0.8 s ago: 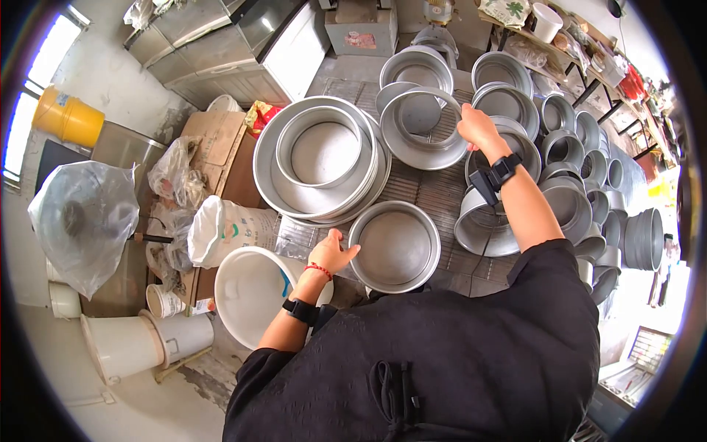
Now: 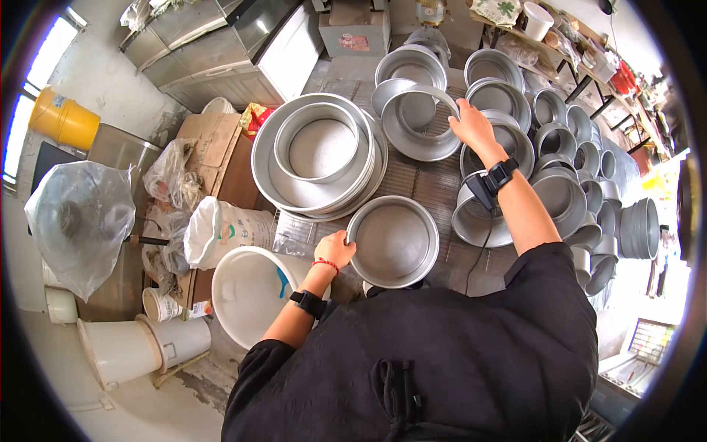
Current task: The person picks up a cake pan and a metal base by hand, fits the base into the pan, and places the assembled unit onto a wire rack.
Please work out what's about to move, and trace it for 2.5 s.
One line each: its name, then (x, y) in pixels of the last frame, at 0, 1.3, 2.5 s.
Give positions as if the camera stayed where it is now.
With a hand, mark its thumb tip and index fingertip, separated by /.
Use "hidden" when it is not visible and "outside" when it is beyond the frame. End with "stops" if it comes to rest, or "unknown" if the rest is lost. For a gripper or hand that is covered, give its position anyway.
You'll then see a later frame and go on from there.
round aluminum cake pan: (392, 241) (398, 233) (331, 152)
flat round metal base: (392, 243) (397, 234) (442, 152)
left hand: (353, 244)/(343, 245) (360, 221)/(363, 204) (299, 167)/(272, 138)
right hand: (452, 116)/(461, 105) (441, 219)/(436, 205) (464, 152)/(462, 138)

